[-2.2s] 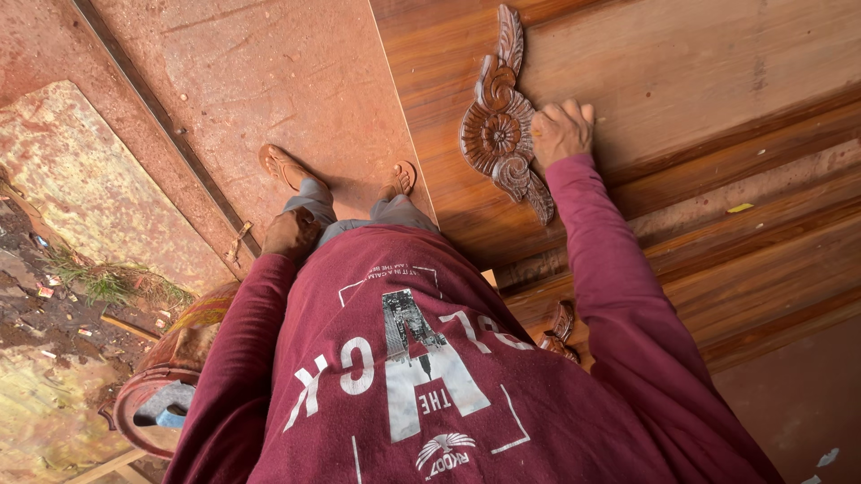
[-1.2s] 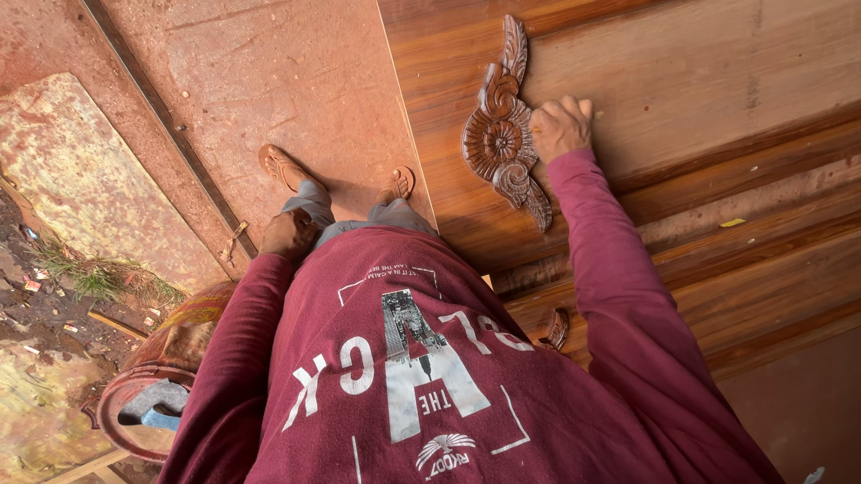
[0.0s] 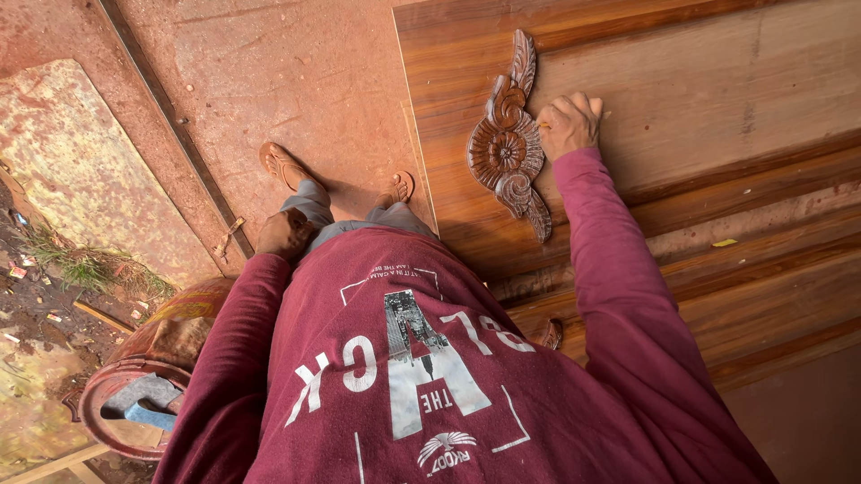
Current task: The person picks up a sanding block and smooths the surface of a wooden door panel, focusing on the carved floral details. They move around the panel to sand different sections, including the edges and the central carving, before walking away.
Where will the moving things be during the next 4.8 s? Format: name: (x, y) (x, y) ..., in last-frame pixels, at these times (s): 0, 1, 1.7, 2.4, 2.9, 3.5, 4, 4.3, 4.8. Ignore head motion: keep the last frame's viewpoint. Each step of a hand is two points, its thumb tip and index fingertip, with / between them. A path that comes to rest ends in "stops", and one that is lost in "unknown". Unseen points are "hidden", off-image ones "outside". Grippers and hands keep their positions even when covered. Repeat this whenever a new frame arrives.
folded yellow sandpaper: (543, 126) hidden hidden (522, 126) (526, 178) (454, 210) (391, 239) (353, 256) (476, 189)
left hand: (311, 226)/(305, 223) (307, 229)/(302, 224) (309, 226)/(302, 222) (309, 227)/(303, 225) (301, 232)/(293, 228) (224, 264)/(222, 260) (219, 360)/(218, 355) (201, 287)/(200, 285) (267, 218)/(256, 218)
right hand: (546, 122)/(546, 129) (542, 108)/(542, 119) (526, 121)/(525, 128) (522, 133)/(523, 126) (521, 171)/(524, 165) (319, 219)/(336, 216) (257, 240)/(264, 229) (342, 269)/(349, 251) (468, 198)/(476, 174)

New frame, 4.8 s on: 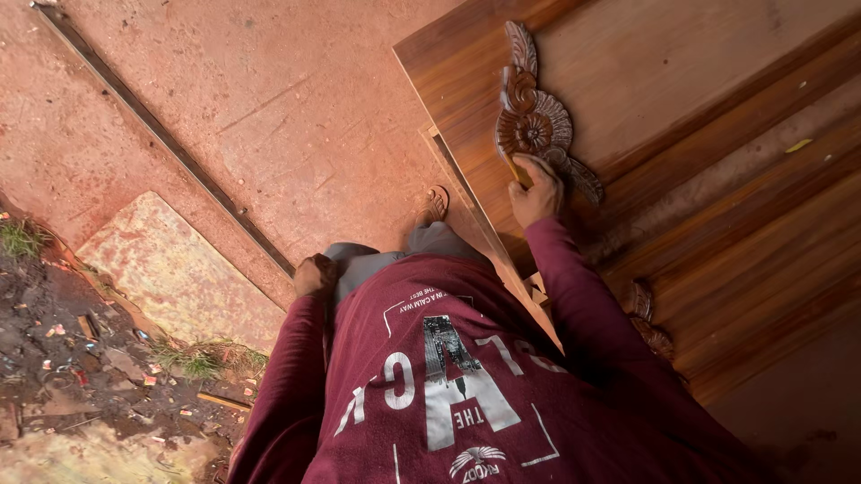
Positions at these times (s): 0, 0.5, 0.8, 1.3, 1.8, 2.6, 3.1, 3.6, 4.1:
folded yellow sandpaper: (519, 172) (515, 129) (510, 127) (540, 165) (509, 116) (535, 172) (530, 171) (532, 168) (535, 164)
left hand: (339, 262)/(330, 265) (363, 231)/(358, 232) (355, 220)/(347, 220) (365, 222)/(359, 219) (369, 225)/(362, 223) (373, 222)/(366, 219) (370, 225)/(362, 224) (376, 224)/(370, 222) (377, 219)/(370, 218)
right hand: (515, 182)/(515, 158) (505, 148)/(528, 105) (507, 153)/(523, 116) (550, 185)/(542, 153) (539, 130)/(511, 100) (559, 185)/(538, 152) (556, 197)/(536, 165) (547, 202)/(538, 160) (540, 196)/(545, 155)

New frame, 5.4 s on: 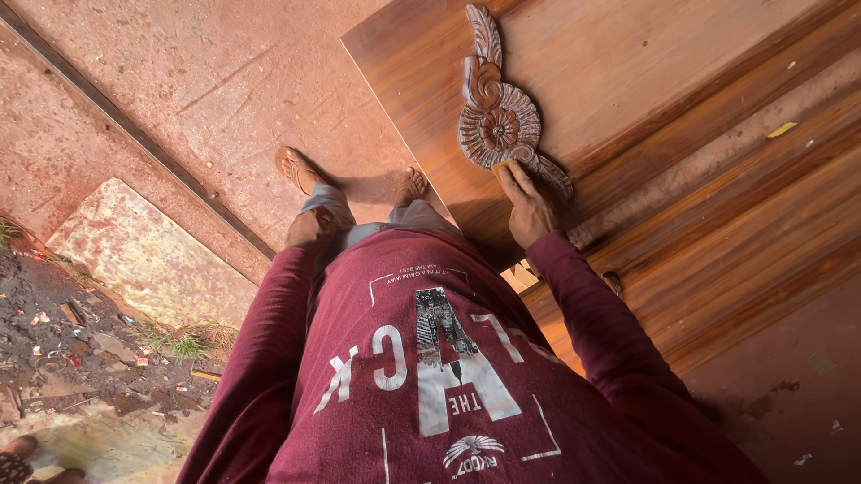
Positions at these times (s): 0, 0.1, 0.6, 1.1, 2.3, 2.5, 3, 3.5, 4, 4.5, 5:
folded yellow sandpaper: (500, 171) (495, 165) (495, 181) (391, 178) (478, 113) (496, 90) (484, 90) (473, 85) (477, 92) (470, 97) (486, 106)
left hand: (335, 224)/(329, 219) (334, 222)/(328, 218) (329, 228)/(324, 219) (401, 192)/(408, 190) (477, 126)/(485, 120) (485, 116)/(490, 106) (467, 117)/(477, 105) (445, 110)/(451, 67) (460, 109)/(464, 99) (439, 124)/(450, 84) (482, 122)/(477, 115)
right hand: (521, 203)/(504, 162) (513, 193)/(499, 153) (513, 202)/(495, 167) (409, 221)/(419, 165) (491, 223)/(532, 199) (504, 230)/(552, 206) (502, 227)/(540, 205) (519, 231)/(551, 209) (526, 226)/(556, 207) (516, 224)/(548, 206) (507, 244)/(556, 220)

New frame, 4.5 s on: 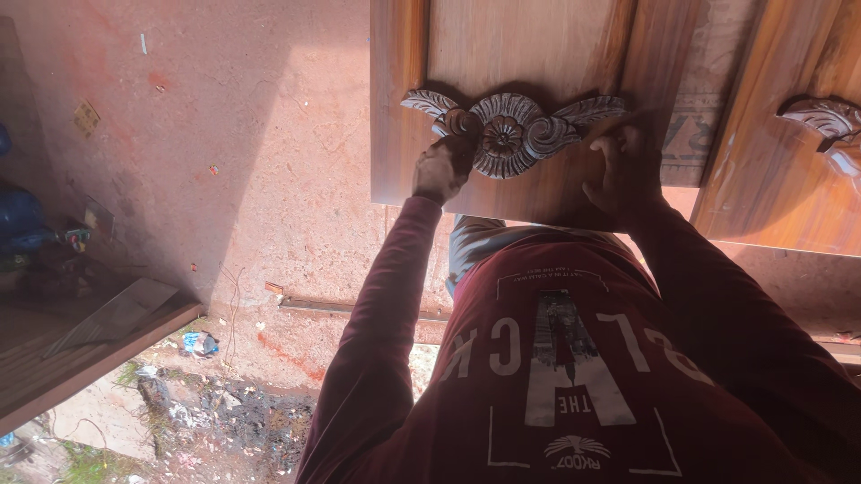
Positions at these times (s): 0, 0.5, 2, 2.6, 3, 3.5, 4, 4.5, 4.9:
folded yellow sandpaper: (464, 133) (471, 133) hidden (489, 150) hidden hidden hidden (499, 156) (498, 137)
left hand: (464, 173)/(444, 143) (479, 146)/(475, 143) (476, 172)/(472, 172) (487, 170)/(487, 169) (484, 180)/(479, 181) (496, 184)/(493, 182) (511, 193)/(502, 190) (513, 177)/(503, 165) (507, 154)/(490, 141)
right hand: (588, 180)/(596, 141) (594, 204)/(609, 148) (601, 212)/(608, 147) stops

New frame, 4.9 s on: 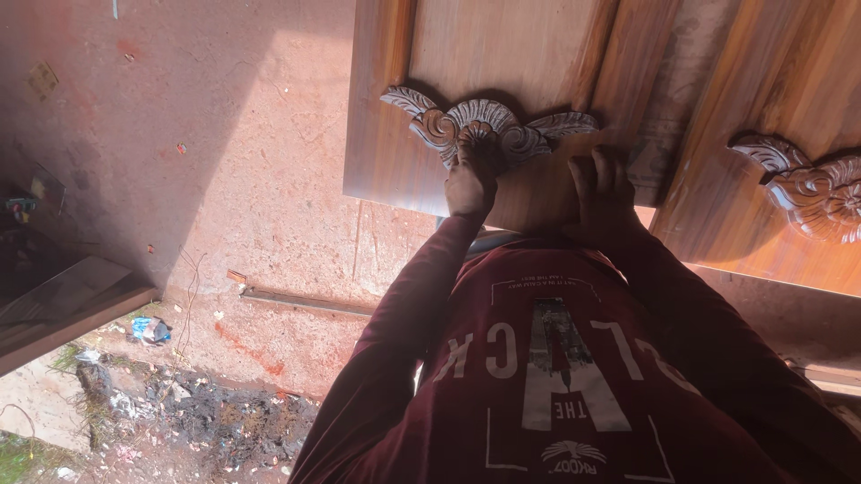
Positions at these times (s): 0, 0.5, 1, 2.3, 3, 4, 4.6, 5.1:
folded yellow sandpaper: (474, 144) hidden hidden (488, 164) (486, 152) (383, 198) (382, 199) (375, 189)
left hand: (482, 161)/(466, 148) (507, 171)/(497, 180) (473, 190)/(478, 193) (351, 223)/(348, 222) (340, 225)/(338, 225) (262, 157)/(220, 124) (127, 99)/(27, 77) (231, 143)/(149, 57)
right hand: (563, 227)/(572, 158) (518, 222)/(520, 186) (506, 236)/(483, 196) (503, 207)/(490, 181) (502, 189)/(483, 155) (389, 228)/(377, 187) (390, 226)/(376, 187) (392, 221)/(370, 168)

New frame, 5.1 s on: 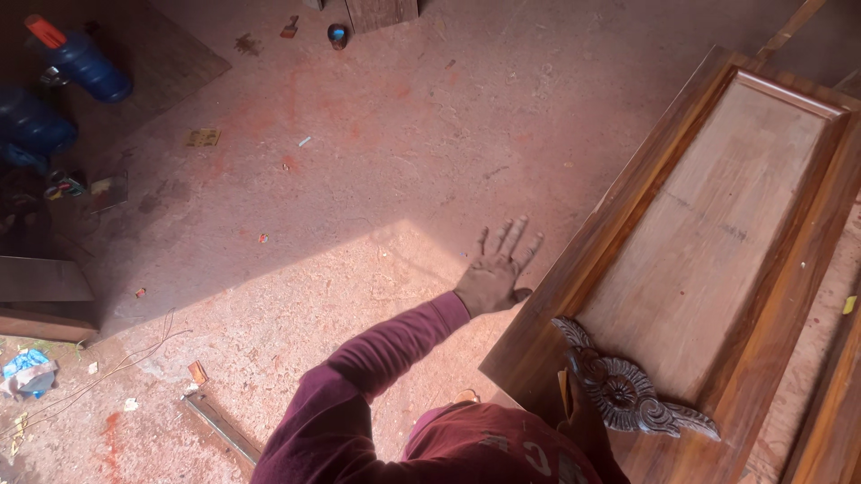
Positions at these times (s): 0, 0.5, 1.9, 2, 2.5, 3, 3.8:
folded yellow sandpaper: (564, 386) (572, 389) hidden hidden (634, 377) (643, 390) (611, 396)
left hand: (526, 298)/(538, 232) (449, 185)/(401, 157) (506, 455)/(499, 457) (506, 467)/(494, 469) outside stops
right hand: (568, 422)/(568, 368) (573, 408)/(574, 373) (657, 431)/(640, 393) (662, 432)/(644, 397) (668, 399)/(631, 381) (656, 415)/(635, 389) (618, 421)/(610, 385)

